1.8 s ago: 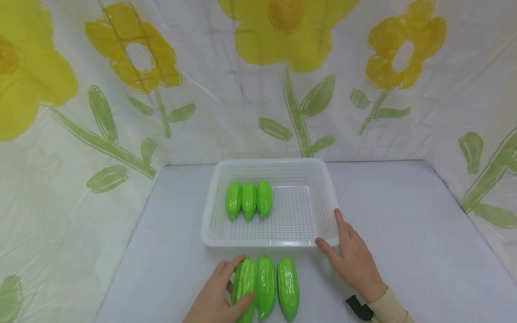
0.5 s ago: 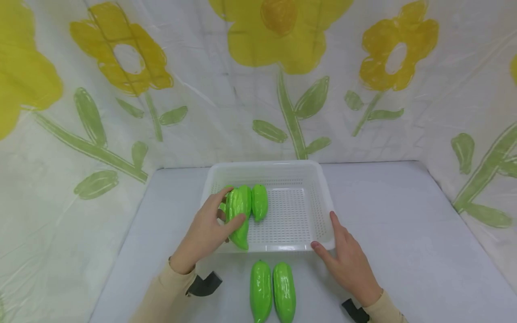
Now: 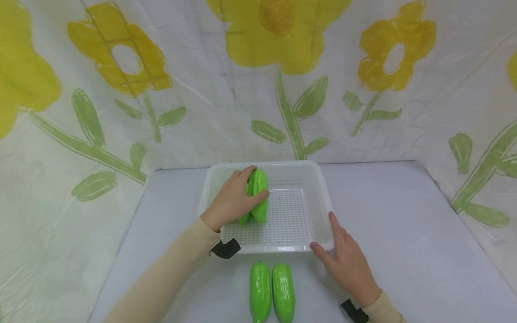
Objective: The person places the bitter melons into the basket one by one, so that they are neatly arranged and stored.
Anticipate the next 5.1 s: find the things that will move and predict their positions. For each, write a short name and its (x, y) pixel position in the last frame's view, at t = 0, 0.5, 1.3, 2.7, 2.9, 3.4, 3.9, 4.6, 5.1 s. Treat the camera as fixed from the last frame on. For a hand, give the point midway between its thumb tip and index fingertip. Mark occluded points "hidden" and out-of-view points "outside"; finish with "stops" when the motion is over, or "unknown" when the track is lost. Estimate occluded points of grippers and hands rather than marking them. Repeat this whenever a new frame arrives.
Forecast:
green bitter melon: (258, 195) (275, 196) (277, 205) stops
left hand: (258, 180) (275, 182) (278, 196) (275, 184) (273, 193) (265, 225) (270, 265) (265, 272) (266, 274)

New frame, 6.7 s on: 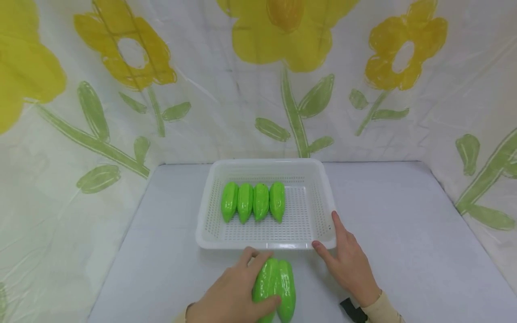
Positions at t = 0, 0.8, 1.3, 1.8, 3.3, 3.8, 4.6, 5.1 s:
green bitter melon: (267, 290) (260, 243) (263, 207) (265, 193) (295, 200) stops
left hand: (275, 275) (265, 224) (266, 192) (269, 177) (299, 192) (298, 193) (299, 187) (300, 183)

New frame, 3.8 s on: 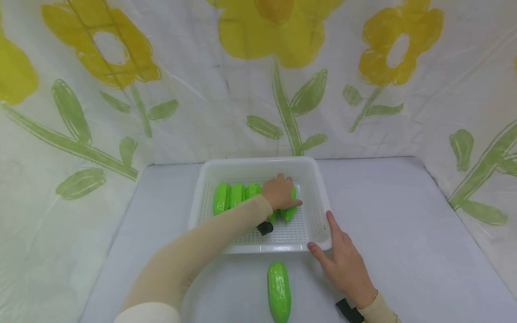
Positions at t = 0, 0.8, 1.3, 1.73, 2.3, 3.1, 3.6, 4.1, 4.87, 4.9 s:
left hand: (292, 192) (293, 186) (293, 183) (285, 198) (284, 224) (283, 280) (283, 273) (282, 276) (291, 281) (291, 281)

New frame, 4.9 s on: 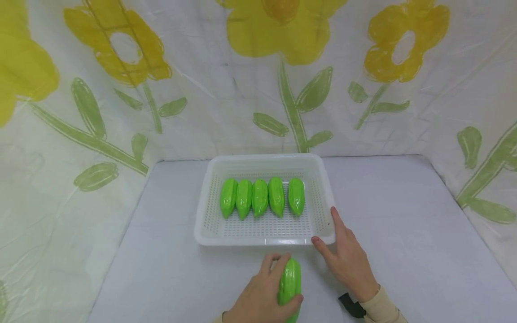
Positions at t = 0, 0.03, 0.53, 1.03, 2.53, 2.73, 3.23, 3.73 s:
green bitter melon: (290, 290) (290, 289) (293, 257) (288, 216) (308, 192) (308, 193) stops
left hand: (295, 273) (295, 273) (297, 244) (289, 204) (313, 180) (314, 181) (313, 184) (311, 186)

